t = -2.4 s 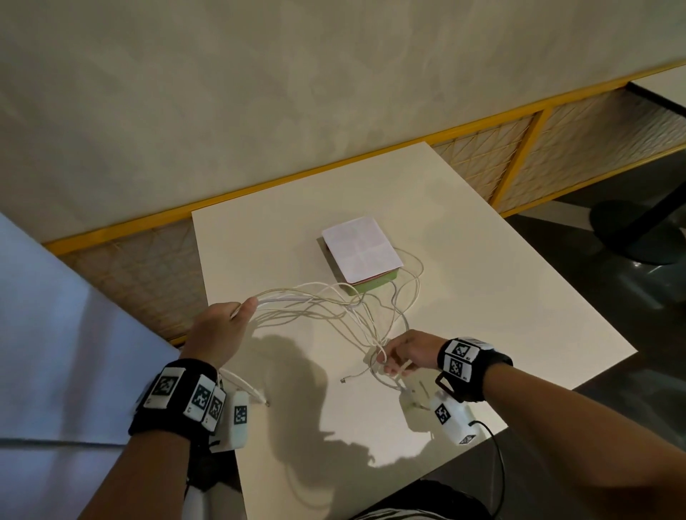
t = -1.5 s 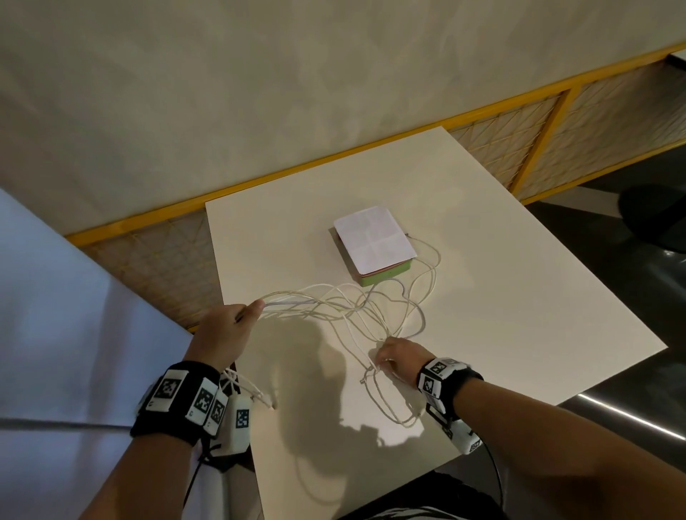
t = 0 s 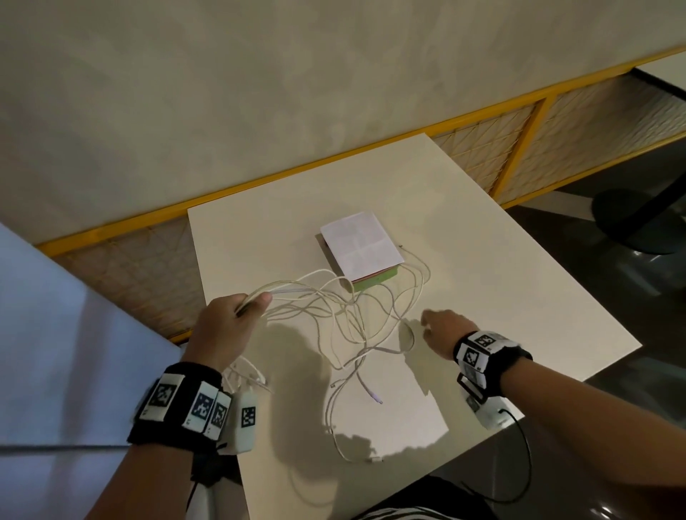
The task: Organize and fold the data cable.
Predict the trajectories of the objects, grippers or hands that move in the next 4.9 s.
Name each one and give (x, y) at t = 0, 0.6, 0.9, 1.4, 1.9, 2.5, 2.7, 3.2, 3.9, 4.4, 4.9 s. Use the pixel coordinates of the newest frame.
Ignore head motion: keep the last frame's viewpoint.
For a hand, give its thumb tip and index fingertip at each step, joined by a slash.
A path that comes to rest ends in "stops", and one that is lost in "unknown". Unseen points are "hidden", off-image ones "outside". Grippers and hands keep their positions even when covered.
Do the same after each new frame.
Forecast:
bunch of white data cables: (343, 316) (328, 284) (312, 300) (316, 306) (359, 303) (366, 334) (360, 332) (366, 332) (321, 298) (292, 292) (295, 300)
left hand: (269, 292)/(241, 325) (282, 272)/(256, 306) (205, 276)/(195, 300) (205, 280)/(195, 314) (348, 322)/(312, 301) (352, 351)/(344, 361) (333, 333)/(333, 341) (330, 325)/(325, 340) (256, 279)/(231, 311) (148, 251)/(149, 287) (173, 254)/(170, 290)
right hand: (426, 328)/(425, 323) (324, 292)/(340, 301) (385, 316)/(407, 331) (423, 345)/(428, 339) (387, 326)/(390, 323) (378, 339)/(373, 332) (389, 344)/(386, 341) (414, 334)/(418, 319) (359, 315)/(373, 326) (417, 339)/(428, 338) (418, 343)/(434, 346)

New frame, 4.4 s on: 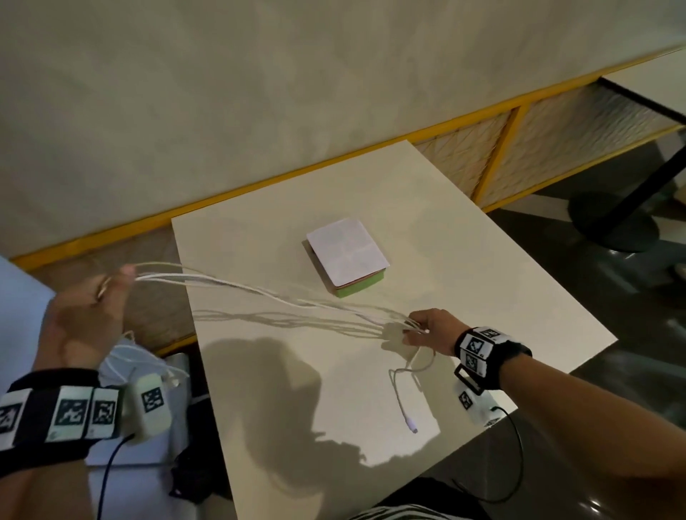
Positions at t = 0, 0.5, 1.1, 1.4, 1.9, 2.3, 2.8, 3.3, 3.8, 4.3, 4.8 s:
bunch of white data cables: (279, 299) (281, 306) (277, 302) (287, 295) (319, 301) (288, 298) (309, 358) (311, 355) (363, 320) (373, 328) (371, 340)
left hand: (131, 262)/(132, 298) (156, 264)/(154, 301) (117, 240)/(116, 275) (135, 239)/(135, 281) (312, 269)/(285, 300) (194, 267)/(189, 296) (202, 381)/(196, 410) (199, 380)/(206, 422) (366, 342)/(370, 311) (355, 324)/(328, 350) (348, 328)/(321, 353)
right hand: (404, 342)/(414, 340) (405, 346)/(421, 348) (426, 349)/(433, 344) (462, 316)/(464, 313) (310, 319)/(319, 248) (353, 321)/(370, 332) (387, 328)/(409, 348) (384, 318)/(402, 334) (367, 316)/(370, 316) (410, 323)/(424, 329) (451, 339)/(460, 333)

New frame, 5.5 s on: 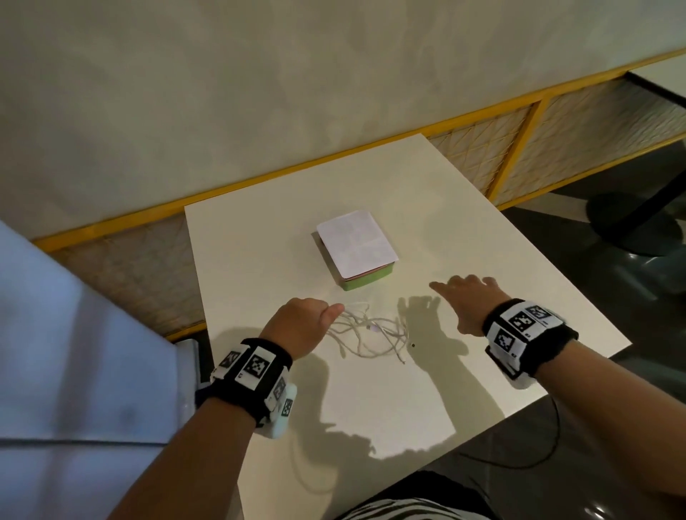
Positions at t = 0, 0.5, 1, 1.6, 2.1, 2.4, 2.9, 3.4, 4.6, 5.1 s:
bunch of white data cables: (354, 328) (339, 316) (353, 325) (383, 322) (353, 334) (371, 310) (388, 309) (333, 328) (334, 311) (334, 310)
left hand: (344, 302)/(317, 325) (344, 316)/(338, 330) (302, 354)/(283, 363) (315, 340)/(304, 356) (351, 330)/(340, 335) (294, 336)/(280, 351) (301, 336)/(286, 352) (330, 333)/(314, 347) (375, 343)/(350, 320) (358, 322)/(350, 340)
right hand: (460, 315)/(428, 281) (347, 326)/(334, 312) (406, 289)/(422, 293) (450, 331)/(448, 281) (352, 332)/(352, 321) (394, 287)/(414, 297) (433, 298)/(445, 301) (341, 336)/(330, 307) (324, 277)/(313, 300) (332, 290)/(318, 307)

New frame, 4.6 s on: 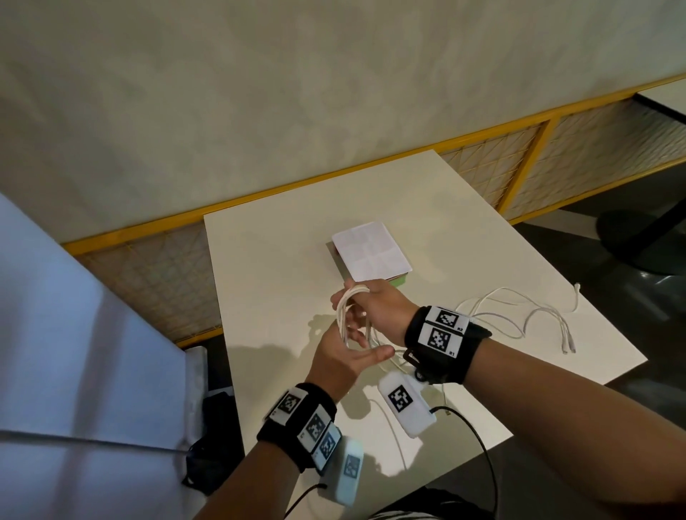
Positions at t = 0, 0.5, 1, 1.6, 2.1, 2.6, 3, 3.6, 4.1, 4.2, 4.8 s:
bunch of white data cables: (354, 316) (353, 316) (358, 317) (341, 317) (325, 312) (330, 316) (352, 320) (351, 331) (349, 330) (348, 330) (352, 315)
left hand: (394, 348)/(369, 325) (375, 328)/(368, 345) (369, 331)/(363, 342) (357, 314)/(360, 342) (353, 316)/(334, 325) (357, 316)/(330, 325) (378, 335)/(357, 350) (374, 351)/(367, 349) (383, 358)/(370, 367) (380, 358)/(367, 365) (369, 333)/(362, 343)
right hand: (345, 283)/(333, 305) (352, 296)/(338, 312) (353, 299)/(337, 311) (345, 330)/(335, 317) (346, 385)/(353, 391) (373, 336)/(381, 335) (371, 320)/(357, 253) (365, 318)/(342, 306) (362, 316)/(350, 303) (356, 313)/(346, 303) (360, 299)/(339, 289)

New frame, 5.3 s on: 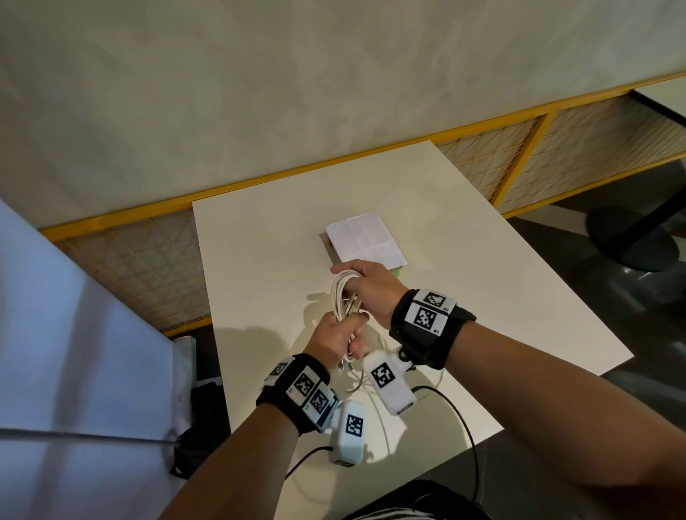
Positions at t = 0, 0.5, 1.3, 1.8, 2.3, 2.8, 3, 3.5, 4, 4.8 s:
bunch of white data cables: (344, 307) (328, 305) (298, 321) (336, 331) (341, 330) (343, 313) (346, 308) (345, 300) (343, 308) (307, 308)
left hand: (365, 319)/(359, 337) (352, 301)/(340, 325) (315, 307)/(305, 335) (356, 350)/(340, 358) (368, 348)/(360, 362) (361, 336)/(357, 341) (360, 329)/(357, 330) (350, 310)/(334, 310) (368, 323)/(366, 336) (325, 288)/(320, 305)
right hand: (346, 286)/(329, 271) (342, 377)/(334, 357) (363, 345)/(376, 338) (355, 313)/(344, 292) (356, 315)/(344, 317) (357, 301)/(332, 290) (360, 300)/(334, 284) (358, 298)/(333, 277) (350, 293)/(326, 280) (352, 364)/(360, 373)

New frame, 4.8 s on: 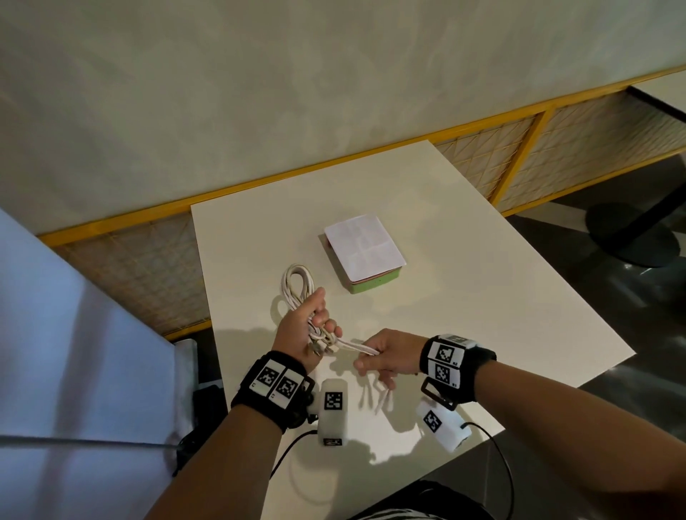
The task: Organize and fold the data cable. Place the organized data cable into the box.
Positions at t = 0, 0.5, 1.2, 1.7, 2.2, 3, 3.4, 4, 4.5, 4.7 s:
bunch of white data cables: (307, 311) (329, 334) (327, 336) (318, 331) (304, 292) (329, 264) (331, 263) (327, 284) (367, 298) (377, 296)
green box drawer: (375, 282) (375, 282) (375, 282) (375, 282) (383, 255) (382, 261) (392, 287) (396, 283) stops
left hand: (324, 290)/(319, 308) (345, 327)/(349, 342) (348, 336)/(347, 349) (336, 330)/(328, 342) (325, 295)/(321, 314) (344, 261)/(338, 274) (344, 263)/(337, 275) (350, 288)/(346, 304) (385, 298)/(385, 309) (398, 285)/(399, 304)
right hand: (352, 366)/(361, 376) (362, 352)/(364, 342) (346, 328)/(348, 281) (357, 319)/(355, 297) (385, 308)/(377, 279) (390, 304)/(381, 288) (404, 337)/(398, 324) (386, 291)/(384, 265) (402, 293)/(395, 294) (400, 292)/(394, 297)

